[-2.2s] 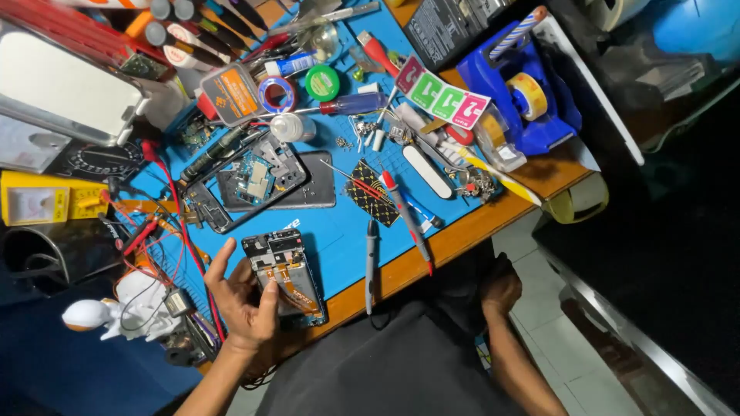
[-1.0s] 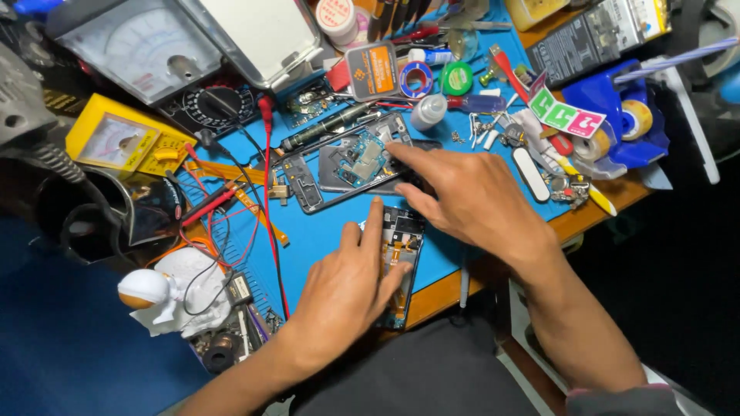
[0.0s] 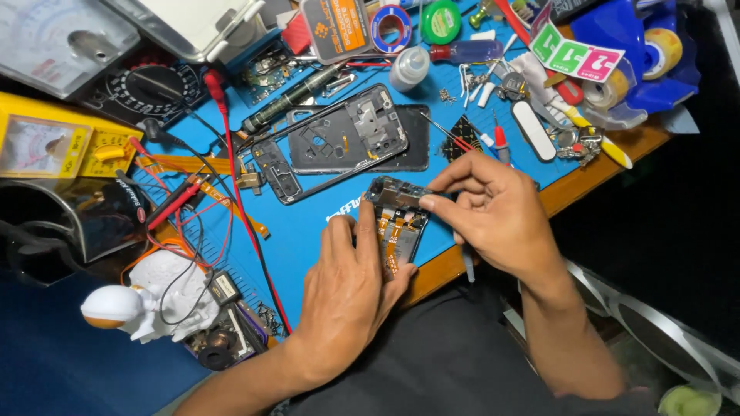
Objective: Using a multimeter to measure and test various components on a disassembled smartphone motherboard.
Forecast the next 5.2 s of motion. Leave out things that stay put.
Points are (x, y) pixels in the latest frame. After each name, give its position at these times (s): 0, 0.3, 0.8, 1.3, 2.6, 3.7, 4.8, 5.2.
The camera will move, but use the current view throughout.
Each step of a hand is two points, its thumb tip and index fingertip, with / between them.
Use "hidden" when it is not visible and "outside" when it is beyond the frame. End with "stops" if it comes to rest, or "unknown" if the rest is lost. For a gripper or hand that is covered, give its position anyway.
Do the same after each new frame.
blue smartphone motherboard: (400, 195) (401, 195) (404, 197) (403, 201) (473, 149) (398, 206) stops
left hand: (411, 265)/(369, 204) (412, 265)/(367, 202) (412, 266)/(368, 208) (413, 265)/(366, 197) (404, 309)/(360, 206) (389, 289)/(364, 223) (384, 283)/(360, 208) (384, 283)/(362, 209)
right hand: (422, 200)/(435, 197) (423, 197)/(429, 196) (428, 193)/(430, 194) (432, 195)/(429, 198) (512, 156)/(517, 149) (432, 211)/(432, 213) (422, 208)/(424, 204) (420, 207)/(425, 209)

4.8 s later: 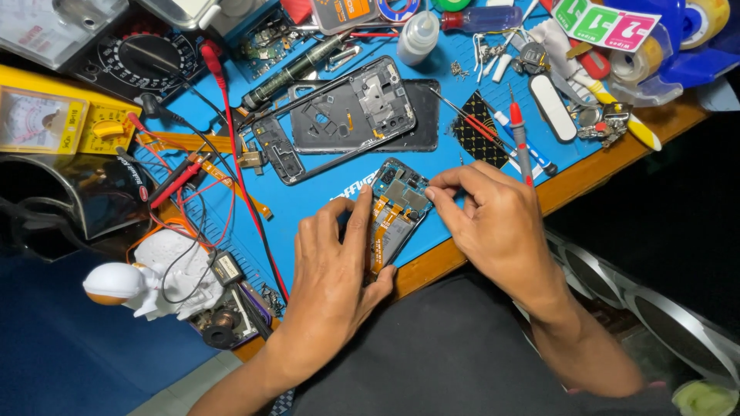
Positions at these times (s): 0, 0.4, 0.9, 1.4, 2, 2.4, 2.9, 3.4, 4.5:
opened smartphone body with orange flex cables: (391, 223) (389, 221) (385, 219) (389, 216) (389, 217) (397, 222) (404, 223) (423, 239) (422, 235)
blue smartphone motherboard: (402, 188) (401, 188) (399, 188) (405, 188) (405, 187) (408, 193) (401, 188) (423, 192) (421, 188)
left hand: (390, 267)/(366, 188) (390, 267)/(367, 189) (390, 266)/(364, 189) (392, 266)/(357, 192) (408, 242)/(365, 188) (417, 212)/(381, 192) (407, 191)/(379, 186) (426, 193)/(404, 190) (405, 218)/(419, 182)
right hand: (431, 189)/(433, 186) (429, 189)/(434, 190) (425, 192)/(429, 185) (416, 232)/(432, 180) (416, 226)/(428, 187) (424, 231)/(430, 188) (442, 215)/(459, 164) (435, 197)/(440, 167) (437, 186)/(442, 146)

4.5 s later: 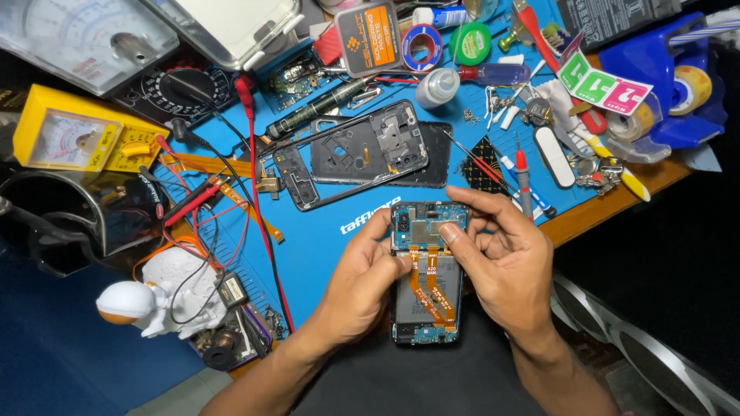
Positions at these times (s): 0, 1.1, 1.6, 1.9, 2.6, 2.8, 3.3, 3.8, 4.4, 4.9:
left hand: (413, 256)/(427, 222) (422, 255)/(435, 225) (434, 277)/(437, 225) (425, 258)/(435, 221) (421, 249)/(433, 217) (417, 250)/(432, 220) (425, 257)/(431, 220) (438, 266)/(434, 224) (433, 259)/(432, 230) (428, 254)/(426, 224)
right hand: (444, 227)/(451, 190) (449, 234)/(459, 193) (455, 230)/(459, 191) (451, 233)/(456, 194) (445, 233)/(451, 195) (442, 235)/(449, 197) (442, 231)/(447, 192) (443, 241)/(450, 206) (441, 241)/(449, 206) (434, 237)/(439, 206)

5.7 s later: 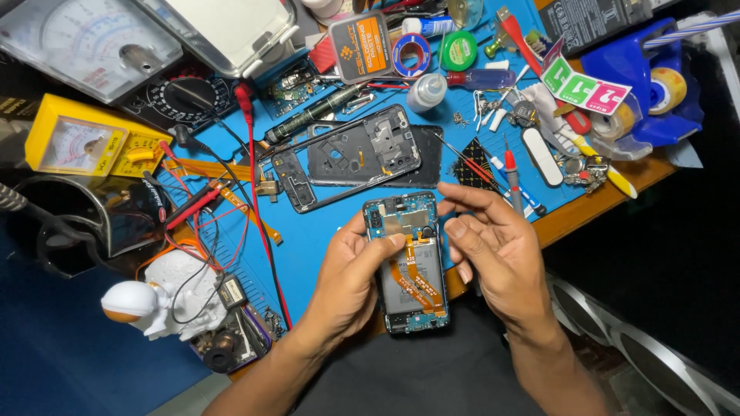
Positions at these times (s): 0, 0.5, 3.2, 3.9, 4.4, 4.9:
opened smartphone body with orange flex cables: (407, 263) (404, 254) (415, 278) (393, 258) (421, 276) (435, 288)
blue smartphone motherboard: (401, 220) (393, 206) (404, 216) (392, 201) (423, 225) (433, 238)
gray multimeter probe with red tip: (513, 188) (513, 188) (513, 188) (513, 188) (510, 193) (531, 212)
gray multimeter probe with black tip: hidden hidden (487, 292) (478, 266) (549, 246) (562, 262)
left hand: (404, 235)/(409, 211) (389, 223)/(394, 199) (342, 237)/(419, 207) (345, 229)/(336, 198) (415, 261)/(387, 203) (459, 287)/(392, 210)

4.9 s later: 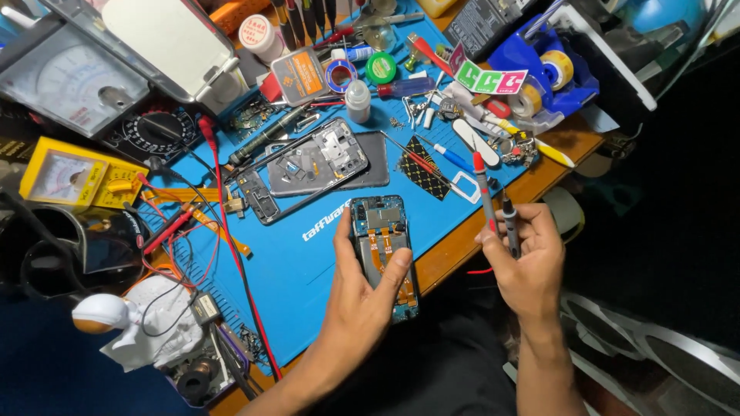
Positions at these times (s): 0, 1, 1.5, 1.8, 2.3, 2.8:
gray multimeter probe with red tip: (487, 200) (427, 233) (429, 236) (465, 231) (393, 311) (524, 253)
gray multimeter probe with black tip: (511, 228) (456, 266) (453, 263) (484, 254) (410, 366) (496, 301)
left hand: (405, 252)/(346, 206) (403, 286)/(335, 221) (398, 330)/(358, 250) (405, 327)/(358, 249) (395, 324)/(403, 280) (405, 353)/(403, 334)
right hand: (486, 232)/(500, 217) (440, 271)/(436, 248) (437, 269)/(435, 246) (463, 270)/(468, 227) (418, 370)/(401, 367) (503, 308)/(482, 269)

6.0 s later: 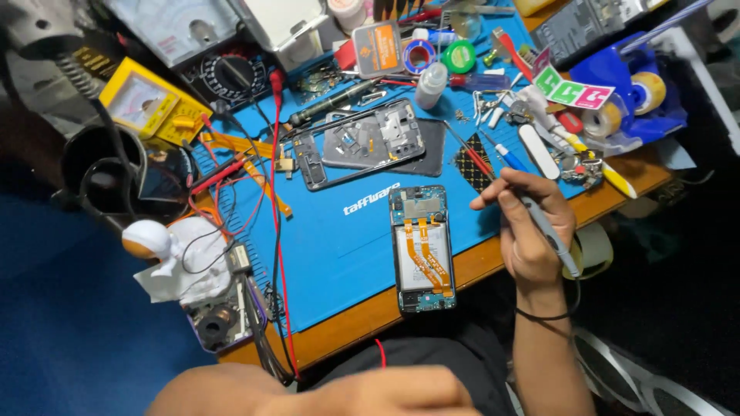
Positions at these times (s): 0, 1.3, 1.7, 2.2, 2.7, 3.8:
gray multimeter probe with red tip: hidden (359, 254) (361, 253) (360, 256) (364, 245) (373, 266)
gray multimeter probe with black tip: (545, 228) (504, 230) (493, 234) (496, 240) (487, 238) (491, 230)
left hand: outside (395, 223)/(392, 210) (395, 224)/(393, 211) (394, 227)/(389, 215) (394, 217)/(389, 206) (412, 233)/(416, 215)
right hand: (506, 194)/(507, 171) (467, 199)/(459, 186) (458, 202)/(444, 189) (457, 207)/(447, 188) (450, 204)/(446, 185) (456, 197)/(451, 178)

